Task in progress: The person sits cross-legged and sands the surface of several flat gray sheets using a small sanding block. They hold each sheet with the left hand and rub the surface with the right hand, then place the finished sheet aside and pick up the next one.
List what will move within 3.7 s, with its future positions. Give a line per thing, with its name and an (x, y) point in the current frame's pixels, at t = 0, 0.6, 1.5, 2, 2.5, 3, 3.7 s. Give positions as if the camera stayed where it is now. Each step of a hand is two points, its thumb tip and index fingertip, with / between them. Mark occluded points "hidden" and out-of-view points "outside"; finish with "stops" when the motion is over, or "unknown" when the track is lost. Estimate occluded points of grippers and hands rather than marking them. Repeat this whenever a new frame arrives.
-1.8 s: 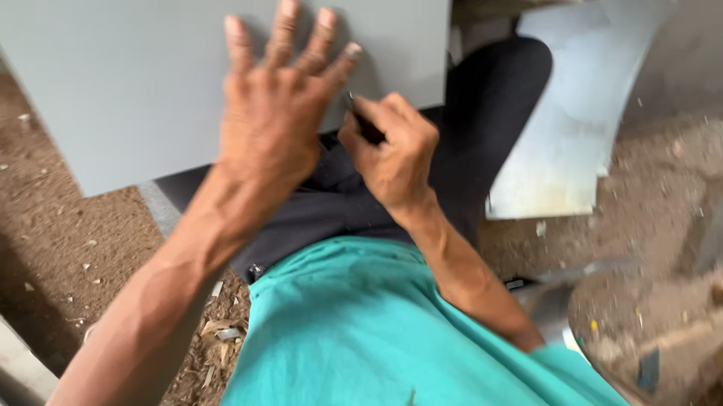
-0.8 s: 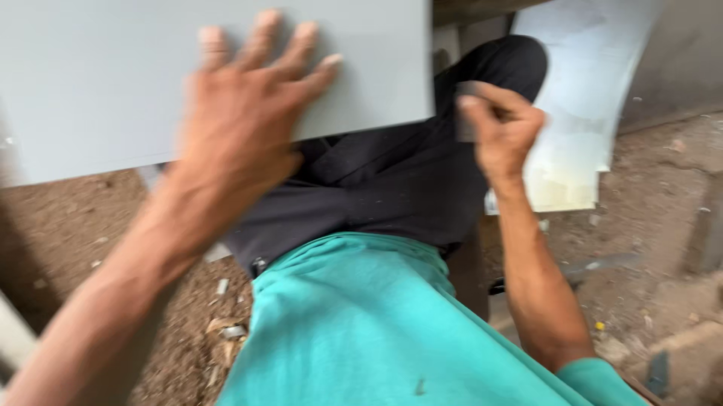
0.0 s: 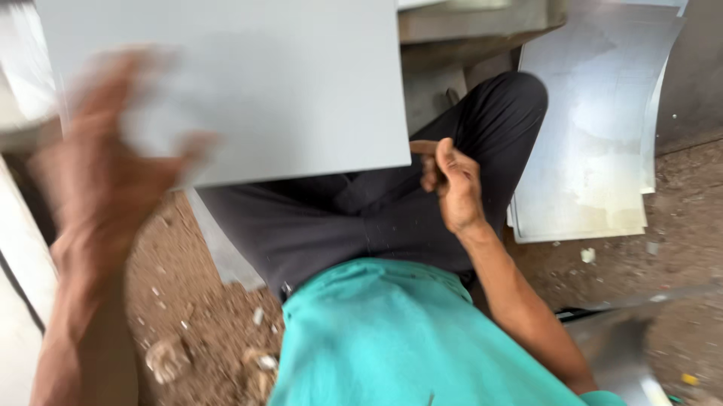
small dark sanding block: (437, 171) (606, 255) (562, 194) (545, 143) (508, 73) (511, 96) (515, 126)
flat gray sheet: (226, 79) (477, 101) (628, 131) stops
flat gray sheet: hidden outside outside (270, 26) (244, 56) (268, 87) (307, 109)
left hand: (192, 141)/(148, 66) (349, 199)/(348, 179) outside (303, 121)/(313, 85) (337, 146)/(405, 103) (342, 154)/(401, 108) (375, 165)/(430, 87)
right hand: (429, 151)/(419, 163) (633, 238)/(621, 248) (561, 186)/(547, 173) (549, 141)/(549, 125) (514, 85)/(518, 69) (489, 98)/(474, 102) (518, 129)/(525, 119)

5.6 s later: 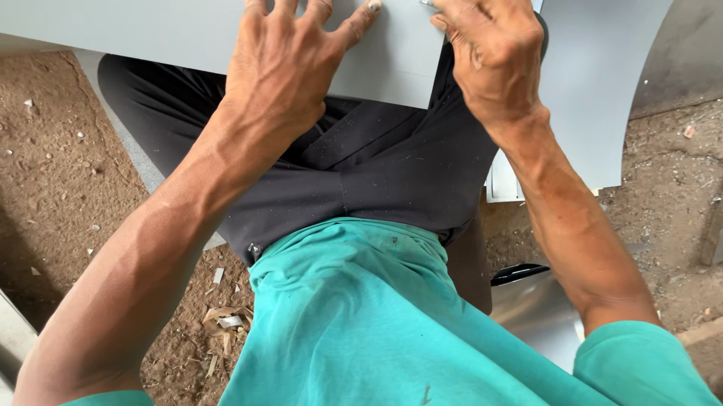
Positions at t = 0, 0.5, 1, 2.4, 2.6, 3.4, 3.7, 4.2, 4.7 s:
small dark sanding block: (432, 6) (387, 183) hidden hidden hidden (456, 54) (448, 55) (489, 66) (464, 89)
flat gray sheet: (226, 28) (203, 32) (204, 29) (157, 46) (141, 50) (251, 30) (252, 24) (251, 22) (226, 10)
left hand: (298, 64)/(362, 8) (307, 69)/outside (295, 59)/(354, 12) (205, 98)/(260, 41) (209, 104)/(256, 42) (295, 76)/(358, 4) (295, 80)/(356, 6) (294, 83)/(352, 6) (264, 83)/outside
right hand: (444, 27)/(445, 16) (399, 179)/(385, 177) unknown

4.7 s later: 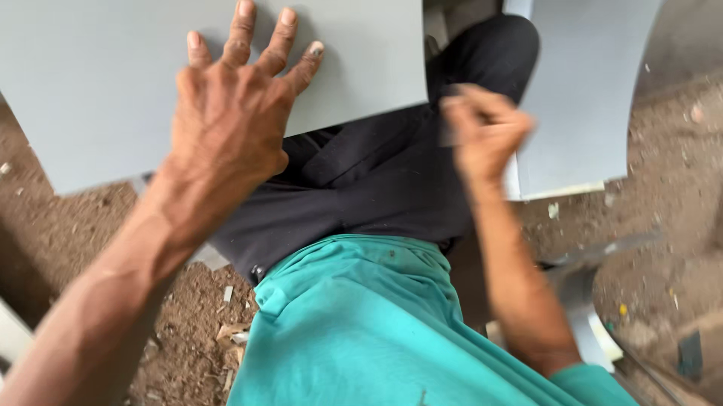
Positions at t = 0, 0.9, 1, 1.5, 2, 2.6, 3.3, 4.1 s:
small dark sanding block: (448, 114) (490, 89) (495, 86) (520, 72) (494, 80) (463, 89) (492, 92) (424, 17)
flat gray sheet: (215, 68) (158, 68) (140, 51) (111, 42) (157, 77) (228, 76) (223, 75) (185, 65)
left hand: (256, 127)/(322, 43) (248, 107)/(282, 52) (246, 105)/(281, 49) (243, 158)/(241, 31) (247, 122)/(310, 84) (300, 115)/(357, 41) (297, 114)/(356, 52) (239, 101)/(314, 40)
right hand: (440, 99)/(444, 93) (402, 12)/(405, 28) (391, 125)/(388, 129) (522, 60)/(513, 38) outside (461, 103)/(468, 93) (504, 113)/(491, 92) (438, 42)/(438, 33)

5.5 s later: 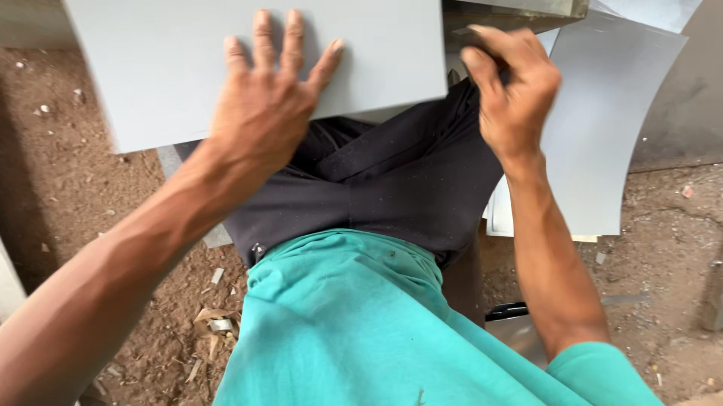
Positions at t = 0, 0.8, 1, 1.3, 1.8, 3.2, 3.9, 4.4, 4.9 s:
small dark sanding block: (470, 41) (407, 156) (395, 179) (465, 88) (502, 108) (398, 167) (528, 234) (488, 250) (492, 203)
flat gray sheet: (260, 56) (218, 47) (277, 50) (287, 63) (283, 53) (220, 32) (457, 54) (594, 136) (594, 136)
left hand: (292, 88)/(343, 31) (256, 119)/(305, 66) (311, 88)/(378, 45) (314, 109)/(371, 62) (317, 104)/(373, 63) (235, 95)/(326, 50) (356, 157)/(352, 127) (615, 182)/(618, 181) outside
right hand: (472, 66)/(480, 51) (387, 115)/(393, 108) (412, 180)/(409, 183) (452, 84)/(455, 76) (510, 101)/(500, 92) (397, 172)/(403, 172) (530, 218)/(517, 225) (483, 234)/(479, 226) (483, 186)/(477, 176)

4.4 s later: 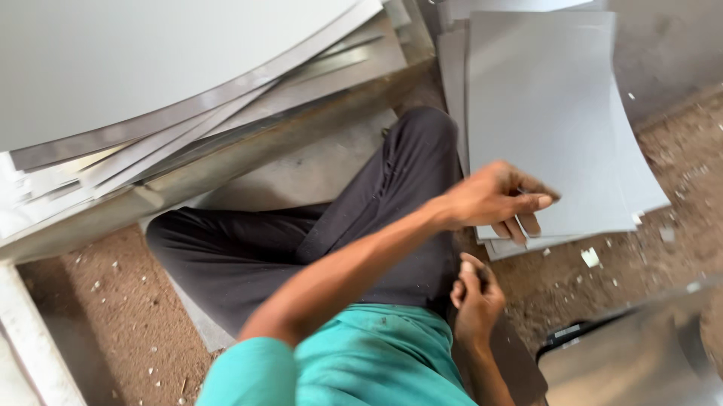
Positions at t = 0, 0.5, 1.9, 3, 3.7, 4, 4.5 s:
small dark sanding block: (479, 280) (447, 236) (336, 115) (439, 178) (415, 187) (326, 105) (327, 114)
flat gray sheet with printed edge: (147, 51) (147, 26) (171, 178) (205, 182) (165, 184) (163, 188) (175, 192)
left hand: (534, 177)/(545, 172) (188, 34)/outside (274, 221)/(296, 158) (291, 215)/(311, 143) (234, 211)/(267, 144) (265, 189)/(288, 139) (268, 191)/(289, 145)
right hand: (466, 266)/(462, 259) (430, 224)/(425, 216) (357, 132)/(350, 136) (436, 168)/(431, 160) (403, 172)/(407, 161) (337, 114)/(329, 108) unknown

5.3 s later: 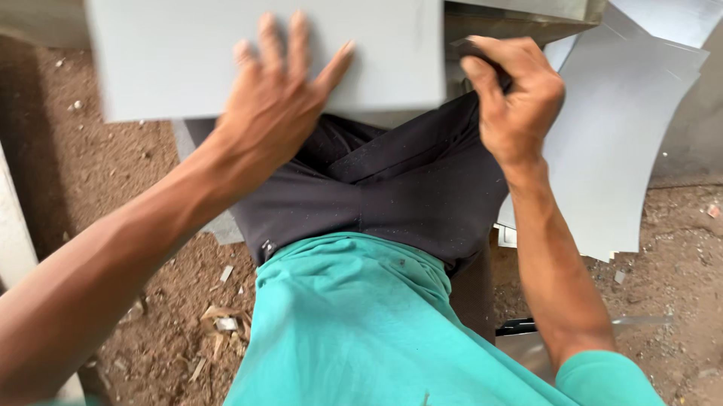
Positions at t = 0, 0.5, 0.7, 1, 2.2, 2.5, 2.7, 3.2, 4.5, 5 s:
small dark sanding block: (467, 51) (392, 102) (409, 131) (424, 157) (461, 96) (496, 109) (497, 124) (395, 124) (509, 130) (491, 58)
flat gray sheet with printed edge: (269, 51) (243, 47) (231, 69) (296, 58) (301, 57) (296, 55) (298, 62) (294, 66) (177, 8) (236, 19)
left hand: (305, 93)/(345, 40) (282, 122)/(319, 74) (275, 121)/(321, 74) (330, 102)/(386, 49) (340, 109)/(387, 62) (340, 103)/(387, 59) (331, 106)/(385, 62) (326, 108)/(381, 54) (193, 73)/(244, 28) (319, 64)/(373, 16)
right hand: (470, 75)/(480, 59) (408, 71)/(394, 74) (402, 121)/(398, 113) (431, 162)/(431, 165) (438, 99)/(446, 95) (481, 90)/(484, 90) (500, 124)/(495, 113) (410, 119)/(414, 110) (506, 123)/(502, 112) (487, 63)/(497, 46)

